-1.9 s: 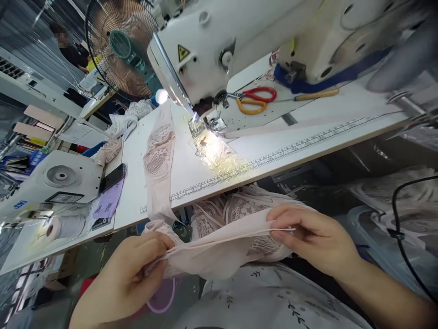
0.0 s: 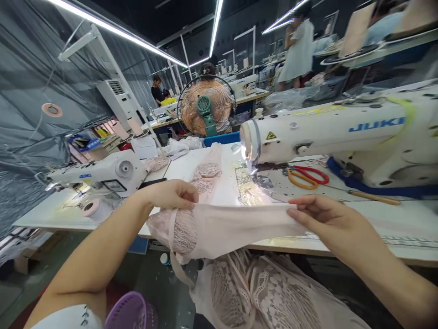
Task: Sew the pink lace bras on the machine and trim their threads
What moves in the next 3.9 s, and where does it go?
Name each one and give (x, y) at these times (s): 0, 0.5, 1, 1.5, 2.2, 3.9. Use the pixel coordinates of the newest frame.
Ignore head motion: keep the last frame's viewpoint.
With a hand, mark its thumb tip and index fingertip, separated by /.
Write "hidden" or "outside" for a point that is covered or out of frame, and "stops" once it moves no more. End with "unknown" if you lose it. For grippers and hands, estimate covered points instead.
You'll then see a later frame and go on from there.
pink lace bra: (205, 232) (211, 227) (201, 243) (185, 226) (231, 261) (279, 268)
left hand: (196, 212)/(194, 209) (192, 213)/(189, 213) (182, 225)/(180, 224) (197, 237)/(200, 236) (223, 240)/(226, 232) (250, 192)/(253, 193)

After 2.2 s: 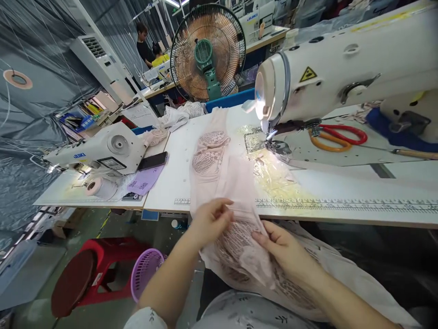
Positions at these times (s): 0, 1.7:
pink lace bra: (240, 233) (291, 235)
left hand: (231, 213)/(234, 204) (261, 160)/(264, 161)

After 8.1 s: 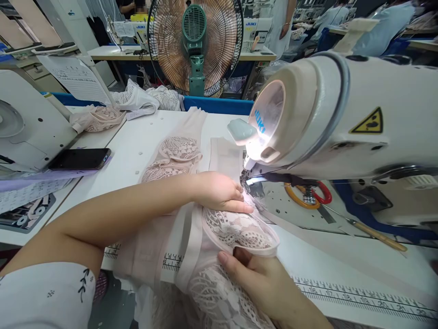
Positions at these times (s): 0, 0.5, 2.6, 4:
pink lace bra: (226, 238) (222, 236) (217, 230) (210, 261)
left hand: (252, 213)/(240, 209) (246, 219)/(236, 207) (236, 208)/(237, 188) (224, 246)/(219, 244)

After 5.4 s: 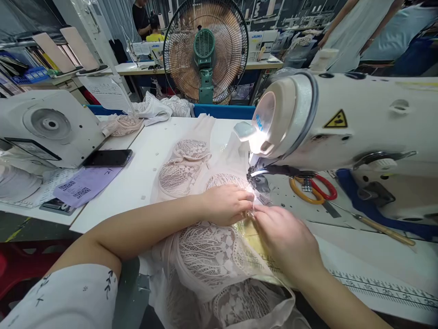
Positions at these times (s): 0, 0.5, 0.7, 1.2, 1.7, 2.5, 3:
pink lace bra: (214, 239) (211, 234) (213, 240) (214, 242) (214, 228) (215, 216) (215, 209)
left hand: (244, 216)/(250, 205) (234, 199)/(241, 198) (240, 214)/(252, 208) (239, 224)/(254, 219) (239, 207)/(250, 210) (236, 191)/(246, 195) (234, 185)/(243, 188)
right hand: (264, 220)/(256, 222) (255, 215)/(248, 224) (264, 220)/(256, 223) (268, 229)/(256, 220) (258, 215)/(252, 208) (271, 216)/(265, 214) (271, 215)/(265, 213)

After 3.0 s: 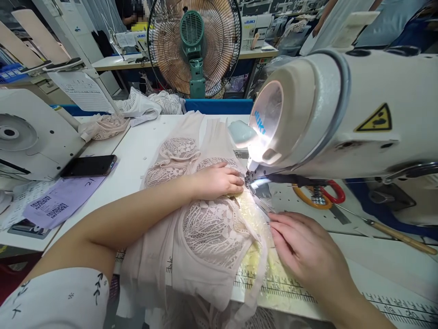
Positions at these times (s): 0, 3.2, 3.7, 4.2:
pink lace bra: (211, 219) (202, 268) outside outside
red and orange scissors: (315, 193) outside outside hidden
left hand: (230, 191)/(241, 194) (224, 213)/(212, 213) unknown
right hand: (274, 228)/(267, 224) outside/(243, 307) outside outside

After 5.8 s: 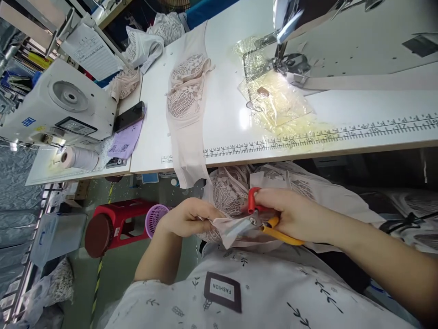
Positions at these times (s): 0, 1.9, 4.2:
pink lace bra: (233, 234) (245, 212) (310, 212)
red and orange scissors: (261, 221) (345, 207) (396, 220)
left hand: (214, 230)/(230, 233) (233, 197)/(226, 202) (320, 185)/(298, 191)
right hand: (255, 222)/(260, 221) (312, 204)/(333, 211) (394, 242)/(363, 227)

